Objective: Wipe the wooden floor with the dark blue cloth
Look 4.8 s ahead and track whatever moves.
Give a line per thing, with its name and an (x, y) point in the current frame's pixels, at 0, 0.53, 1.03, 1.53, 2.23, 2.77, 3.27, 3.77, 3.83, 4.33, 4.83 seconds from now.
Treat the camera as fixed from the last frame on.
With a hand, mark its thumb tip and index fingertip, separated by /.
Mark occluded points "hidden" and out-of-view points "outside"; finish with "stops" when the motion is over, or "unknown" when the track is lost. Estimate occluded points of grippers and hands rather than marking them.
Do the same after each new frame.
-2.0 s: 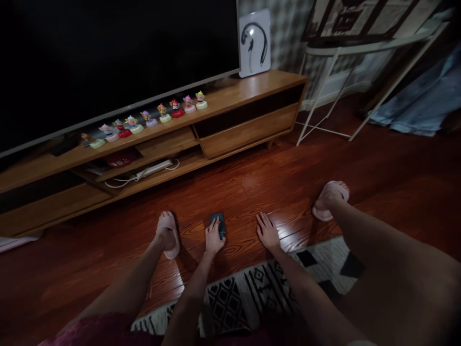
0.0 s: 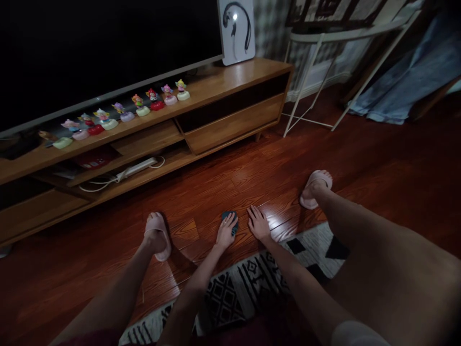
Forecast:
dark blue cloth: (230, 223) (192, 220) (240, 225) (197, 221) (187, 220) (226, 220) (197, 220) (209, 216) (197, 216) (229, 223) (193, 221)
left hand: (232, 234)/(239, 217) (209, 225)/(208, 215) (240, 237)/(249, 222) (206, 224)/(203, 216) (206, 219)/(199, 215) (228, 231)/(232, 213) (213, 223)/(208, 217) (207, 227)/(212, 211) (195, 228)/(197, 210) (229, 229)/(234, 215) (203, 228)/(199, 218)

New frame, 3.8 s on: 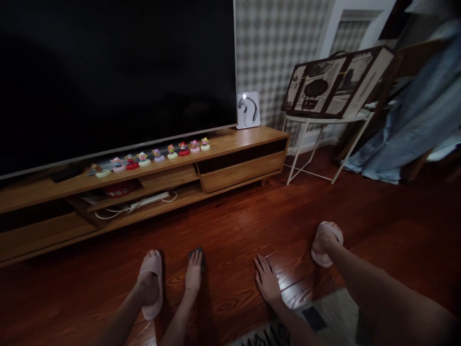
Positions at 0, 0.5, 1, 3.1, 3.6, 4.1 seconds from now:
dark blue cloth: (196, 260) (230, 275) (190, 266) (203, 258) (231, 273) hidden
left hand: (192, 276)/(197, 253) (230, 284)/(237, 264) (201, 277)/(198, 263) (212, 271)/(218, 253) (218, 286)/(227, 263) unknown

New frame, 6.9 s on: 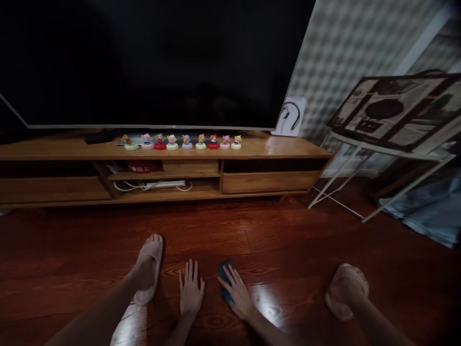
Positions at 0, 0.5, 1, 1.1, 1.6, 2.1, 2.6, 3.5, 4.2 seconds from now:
dark blue cloth: (228, 281) (306, 283) (223, 287) (241, 275) (247, 280) (251, 268) (218, 294) (230, 288) (254, 275)
left hand: (201, 281)/(197, 261) (202, 290)/(200, 269) (197, 288)/(197, 269) (197, 288)/(197, 269) (198, 287)/(196, 270) (197, 284)/(196, 268) (199, 281)/(195, 272) (198, 288)/(196, 270) (198, 289)/(196, 270)
right hand: (232, 298)/(218, 276) (298, 283)/(301, 267) (228, 305)/(214, 282) (249, 294)/(234, 274) (242, 294)/(241, 273) (256, 284)/(243, 264) (221, 305)/(211, 284) (230, 302)/(224, 276) (248, 288)/(248, 266)

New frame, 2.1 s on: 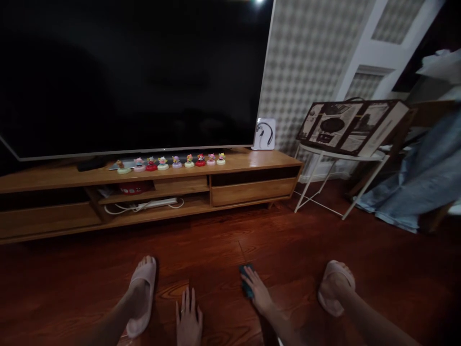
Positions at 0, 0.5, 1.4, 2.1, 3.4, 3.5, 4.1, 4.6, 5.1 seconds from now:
dark blue cloth: (248, 280) (216, 315) (228, 305) (251, 288) (239, 286) (260, 272) (231, 303) (250, 283) (235, 288)
right hand: (254, 297)/(240, 277) (220, 327)/(209, 304) (230, 322)/(222, 293) (247, 302)/(245, 279) (244, 302)/(231, 286) (264, 288)/(255, 272) (223, 315)/(222, 291) (245, 294)/(238, 274) (234, 304)/(225, 279)

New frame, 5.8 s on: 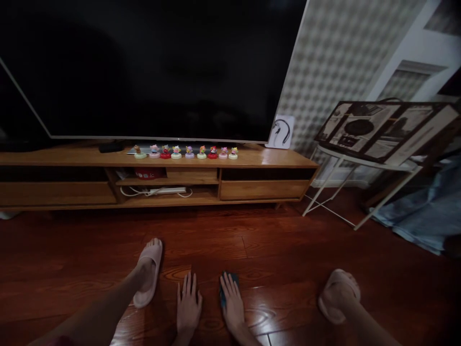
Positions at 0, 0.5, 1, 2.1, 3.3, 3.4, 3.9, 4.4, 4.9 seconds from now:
dark blue cloth: (229, 291) (225, 314) (244, 268) (275, 280) (291, 284) (282, 289) (268, 269) (244, 288) (246, 287)
right hand: (227, 301)/(220, 277) (220, 322)/(212, 298) (244, 276)/(236, 258) (278, 285)/(266, 265) (285, 289)/(288, 269) (276, 293)/(280, 272) (260, 272)/(265, 257) (239, 299)/(233, 280) (240, 292)/(234, 285)

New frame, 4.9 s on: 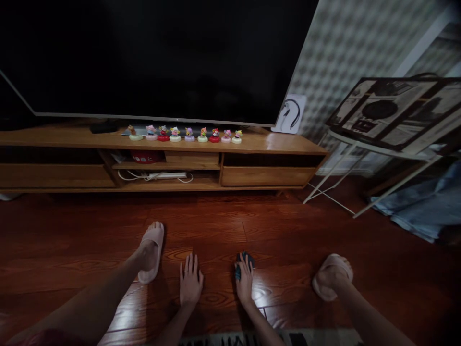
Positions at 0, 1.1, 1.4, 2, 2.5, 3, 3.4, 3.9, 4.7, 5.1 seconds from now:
dark blue cloth: (244, 267) (224, 279) (225, 259) (278, 263) (223, 272) (234, 265) (242, 259) (236, 245) (283, 276) (234, 276)
right hand: (239, 271)/(233, 265) (223, 290)/(211, 269) (223, 272)/(214, 250) (274, 268)/(266, 253) (224, 287)/(213, 265) unknown

